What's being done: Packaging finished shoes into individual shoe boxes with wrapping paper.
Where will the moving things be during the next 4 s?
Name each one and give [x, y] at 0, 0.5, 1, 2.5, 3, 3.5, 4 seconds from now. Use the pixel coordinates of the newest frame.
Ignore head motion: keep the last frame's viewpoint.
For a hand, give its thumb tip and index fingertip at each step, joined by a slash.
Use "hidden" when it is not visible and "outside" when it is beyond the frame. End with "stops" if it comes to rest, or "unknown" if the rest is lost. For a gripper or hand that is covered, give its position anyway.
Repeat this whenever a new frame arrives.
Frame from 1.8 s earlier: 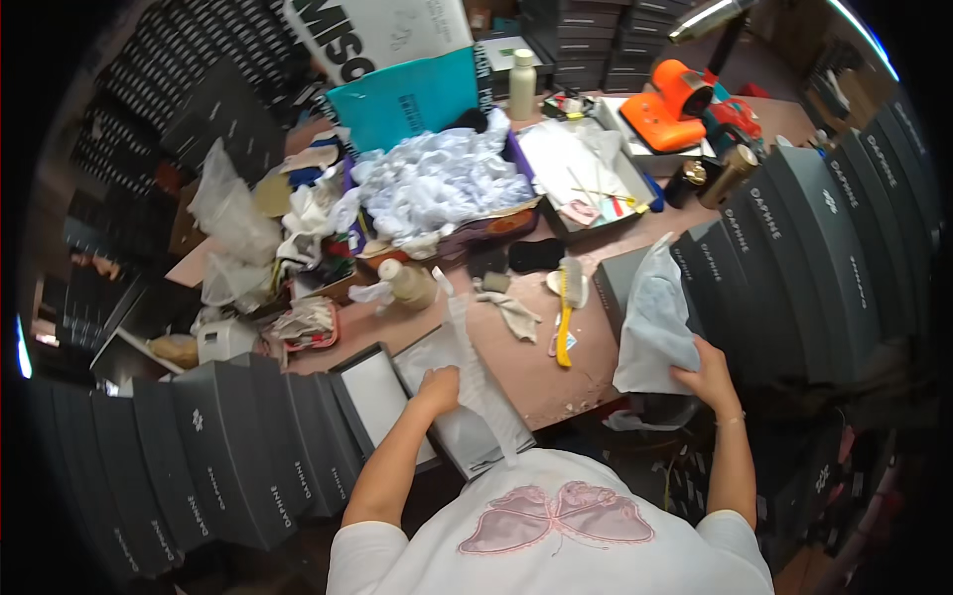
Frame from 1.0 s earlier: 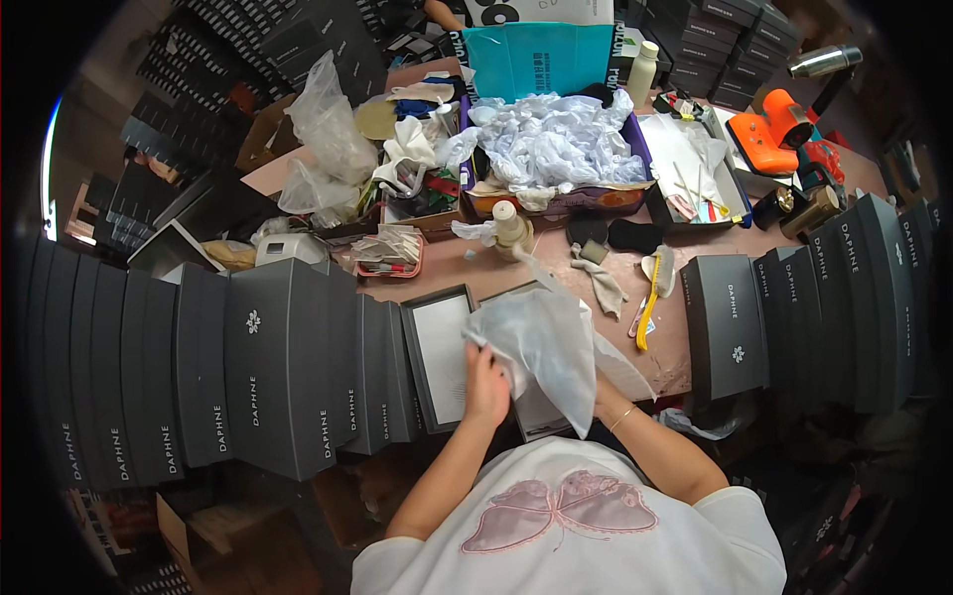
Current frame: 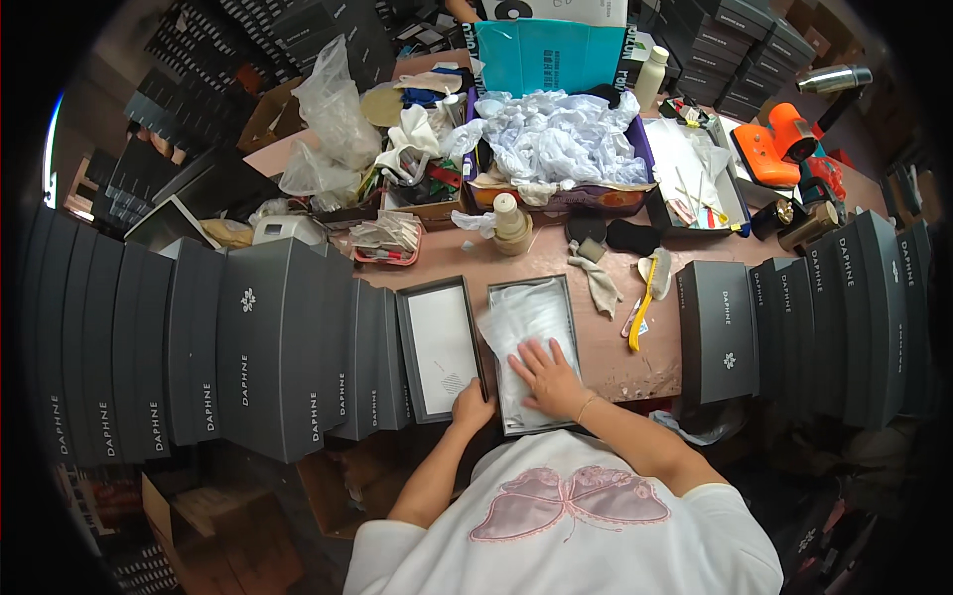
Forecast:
grey shoe box base: [535, 354] [535, 354] [536, 375] hidden hidden hidden hidden
grey DAPHNE box lid: [441, 348] [558, 348] [532, 353] hidden hidden hidden hidden
white foam wrapping sheet: [524, 342] [493, 320] hidden hidden hidden hidden hidden
grey shoe box base: hidden hidden hidden [271, 397] [545, 383] [565, 356] [565, 356]
grey DAPHNE box lid: [253, 350] [253, 350] [253, 350] [253, 364] [545, 370] [472, 361] [445, 364]
white ribbed foam sheet: hidden hidden hidden hidden hidden [576, 403] [486, 374]
left hand: [492, 396]/[478, 391] [521, 406]/[506, 371] [489, 368]/[504, 363] [234, 425]/[236, 421] [514, 394]/[515, 384] [431, 354]/[427, 343] [604, 398]/[608, 384]
right hand: [525, 390]/[518, 350] [585, 353]/[587, 344] [553, 380]/[571, 342] [289, 368]/[325, 310] [577, 376]/[583, 370] [529, 420]/[534, 375] [524, 411]/[518, 400]

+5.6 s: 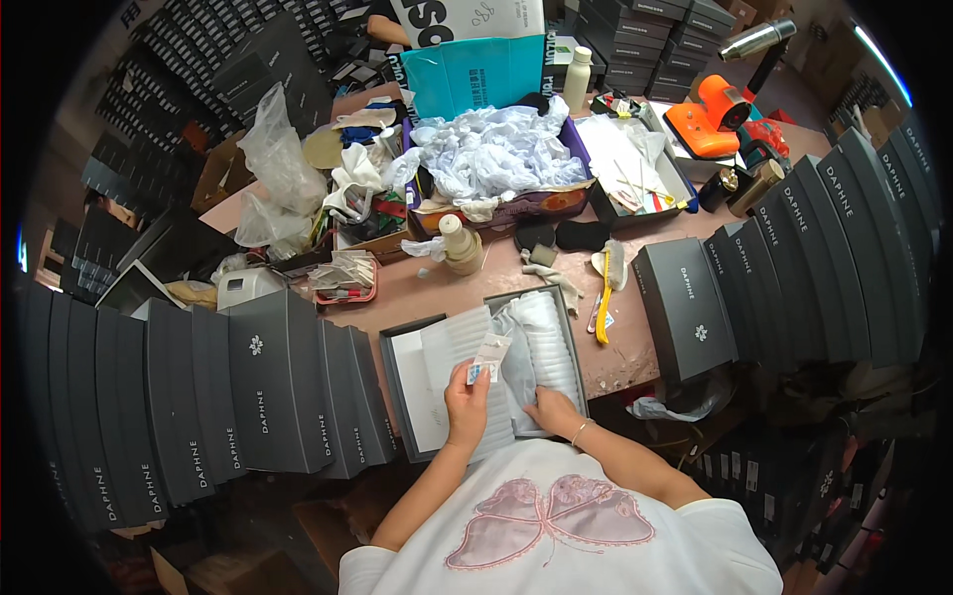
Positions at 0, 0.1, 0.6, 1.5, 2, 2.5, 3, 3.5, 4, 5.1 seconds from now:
small plastic packet with label: [487, 360] [469, 360] [516, 391] hidden hidden hidden [517, 391] stops
black heeled shoe with jeweled buckle: hidden hidden hidden hidden hidden hidden [534, 348] [540, 353] [545, 347] [482, 435]
white fabric shoe bag: [515, 364] [517, 366] [560, 369] [462, 354] [475, 361] [471, 388] [380, 369] [398, 379] stops
left hand: [484, 366]/[487, 357] [468, 367]/[472, 356] [526, 403]/[514, 384] [427, 394]/[442, 375] [404, 353]/[417, 341] [376, 353]/[408, 336] [452, 378]/[437, 352] [497, 391]/[489, 373] [508, 419]/[501, 403] [449, 403]/[484, 396]
right hand: [526, 408]/[538, 396] [538, 405]/[540, 391] [587, 382]/[570, 371] [488, 395]/[501, 346] [470, 405]/[452, 374] [522, 415]/[505, 373] [549, 390]/[559, 355] [555, 373]/[556, 358] [552, 356]/[553, 351] [477, 411]/[475, 404]

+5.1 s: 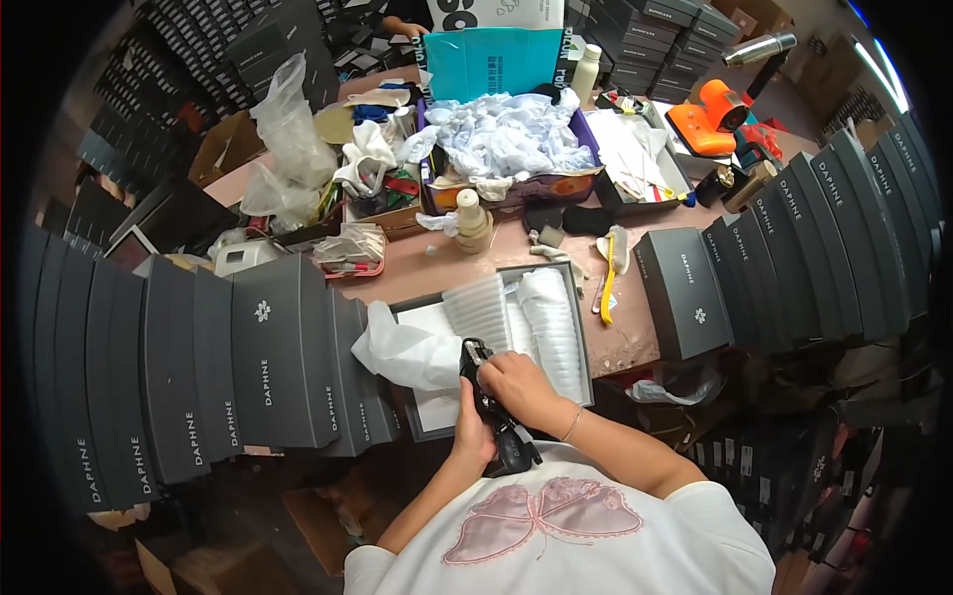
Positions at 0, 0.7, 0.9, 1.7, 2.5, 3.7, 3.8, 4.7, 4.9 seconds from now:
black heeled shoe with jeweled buckle: [493, 409] [537, 362] [535, 360] [531, 349] [520, 374] [483, 384] [482, 388] [493, 371] [494, 369]
crumpled white tissue wad: hidden [531, 343] [532, 340] [519, 178] hidden hidden hidden hidden hidden
left hand: [461, 375]/[493, 370] [500, 337]/[528, 336] [504, 335]/[532, 338] [496, 335]/[530, 330] [485, 353]/[518, 353] [426, 318]/[451, 325] [422, 320]/[445, 327] [457, 328]/[470, 321] [466, 350]/[487, 347]
right hand: [489, 384]/[488, 375] [542, 359]/[525, 335] [539, 353]/[535, 331] [524, 179]/[522, 180] [519, 363]/[518, 358] [442, 374]/[461, 369] [436, 375]/[457, 368] [516, 305]/[508, 302] [528, 305]/[526, 302]

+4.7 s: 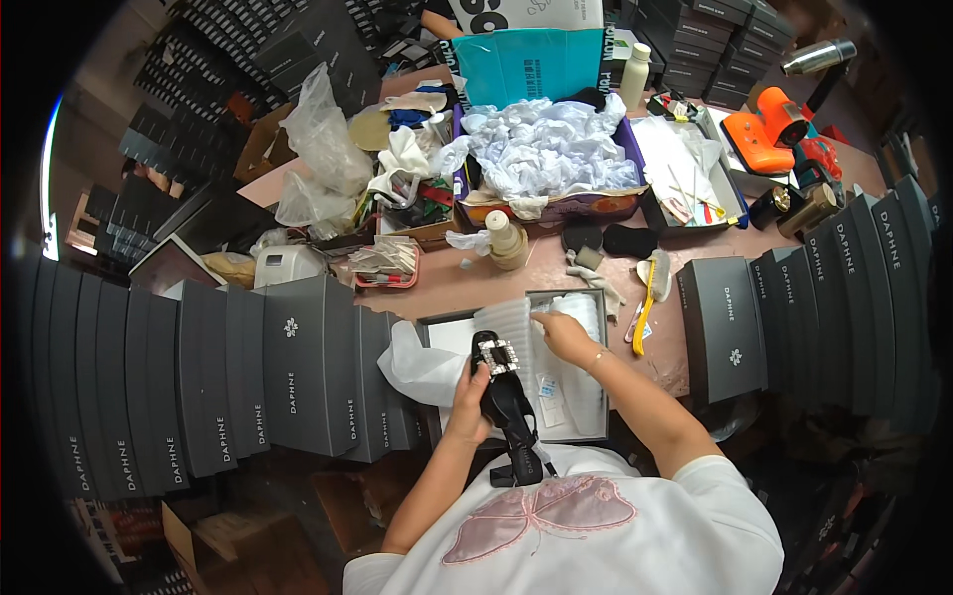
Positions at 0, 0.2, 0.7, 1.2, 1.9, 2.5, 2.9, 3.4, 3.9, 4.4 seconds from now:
white ribbed foam sheet: [506, 330] [506, 330] [506, 330] [506, 330] [506, 330] [514, 364] [501, 348] stops
black heeled shoe with jeweled buckle: [506, 405] [511, 400] [504, 397] [469, 388] [465, 363] stops
white fabric shoe bag: hidden hidden hidden hidden hidden [572, 317] [573, 334] [541, 355] [533, 397] [571, 363]
white toe insert: hidden hidden [509, 394] [637, 281] [616, 271] stops
left hand: [476, 360]/[492, 349] [484, 380]/[508, 375] [464, 383]/[500, 370] [438, 367]/[469, 363] [561, 400]/[556, 386] [594, 383]/[586, 376] [596, 413]/[599, 401] [518, 377]/[545, 371] [462, 424]/[471, 400] [576, 377]/[583, 366]
right hand: [546, 330]/[539, 325] [557, 332]/[555, 329] [524, 411]/[535, 408] [644, 289]/[647, 296] [598, 301]/[604, 279] [645, 322]/[640, 310] [562, 367]/[576, 317] [566, 385]/[560, 372] [604, 405]/[585, 342] [652, 353]/[680, 311]

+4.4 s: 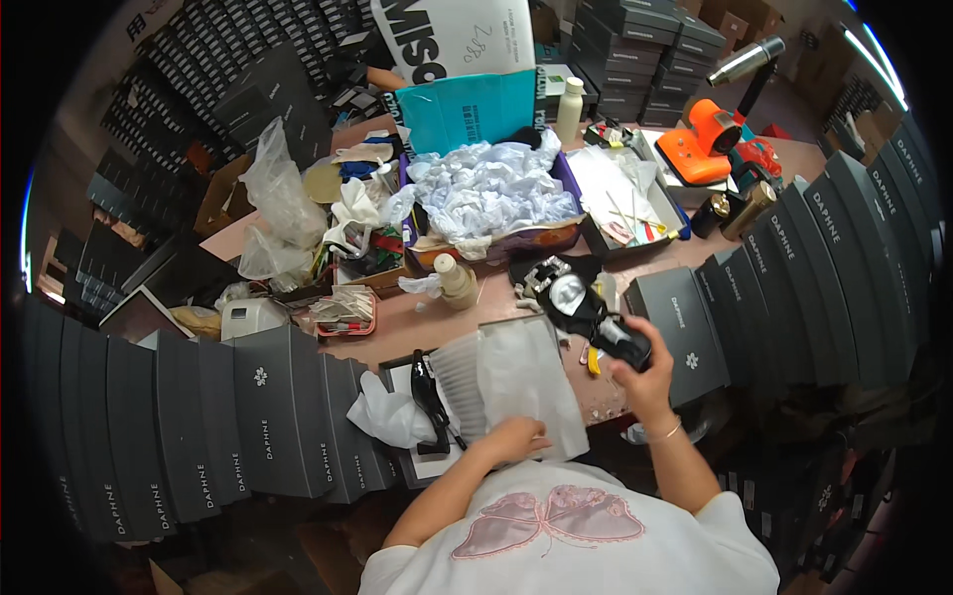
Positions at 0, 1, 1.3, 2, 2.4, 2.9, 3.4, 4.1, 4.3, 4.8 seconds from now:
black heeled shoe with jeweled buckle: [587, 314] [520, 403] [513, 401] [510, 412] [502, 403] [516, 413] [526, 409] [516, 402] [494, 404] [479, 423]
white fabric shoe bag: [529, 387] [528, 354] stops
crumpled white tissue wad: [567, 293] [517, 386] [518, 389] [515, 219] hidden hidden hidden hidden hidden hidden
white toe insert: hidden hidden hidden [502, 399] [495, 390] hidden hidden [567, 314] stops
left hand: [537, 400]/[543, 390] [493, 389]/[514, 382] [487, 389]/[509, 385] [479, 403]/[512, 397] [463, 402]/[503, 386] [484, 401]/[518, 398] [498, 396]/[526, 396] [483, 398]/[512, 387] [468, 394]/[491, 384] [421, 366]/[455, 374]
right hand: [605, 368]/[628, 326] [524, 390]/[526, 379] [529, 404]/[517, 373] [521, 218]/[518, 218] [519, 234]/[518, 226] [514, 400]/[515, 396] [533, 399]/[532, 390] [518, 412]/[512, 385] [465, 392]/[482, 392] [438, 426]/[456, 406]

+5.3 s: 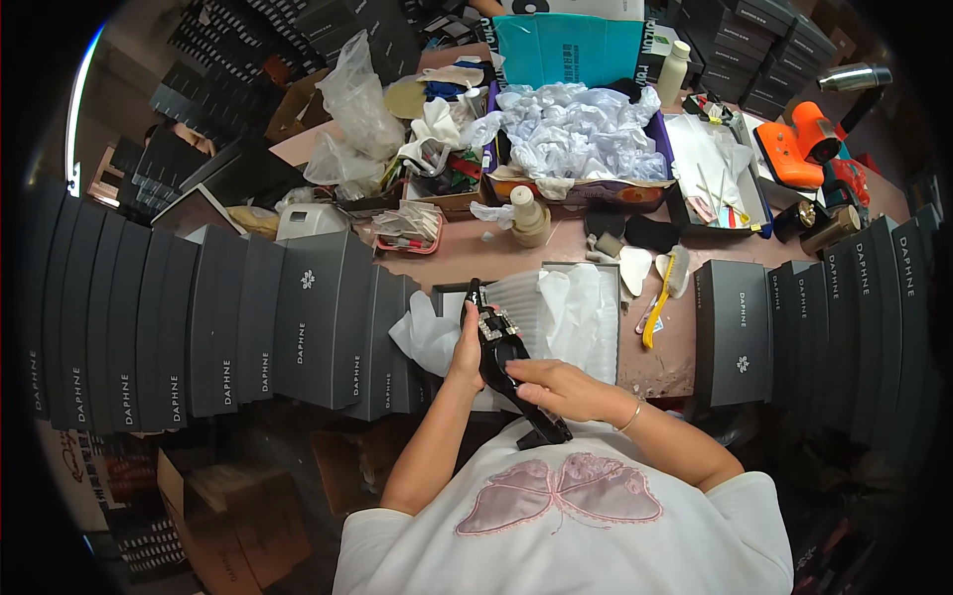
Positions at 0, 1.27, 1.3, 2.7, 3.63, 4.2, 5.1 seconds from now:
black heeled shoe with jeweled buckle: [472, 297] [469, 330] [470, 328] [500, 361] [506, 351] [513, 344] [503, 349]
black heeled shoe with jeweled buckle: [514, 372] [574, 326] [572, 330] [550, 355] [589, 341] [578, 340] [578, 340]
left hand: [465, 301]/[498, 310] [486, 353]/[462, 334] [486, 350]/[461, 332] [499, 377]/[522, 389] [509, 373]/[528, 383] [510, 360]/[527, 365] [504, 371]/[518, 374]
right hand: [519, 387]/[512, 374] [579, 370]/[582, 336] [574, 371]/[577, 340] [574, 376]/[559, 351] [606, 371]/[598, 344] [520, 426]/[546, 412] [511, 420]/[540, 422]

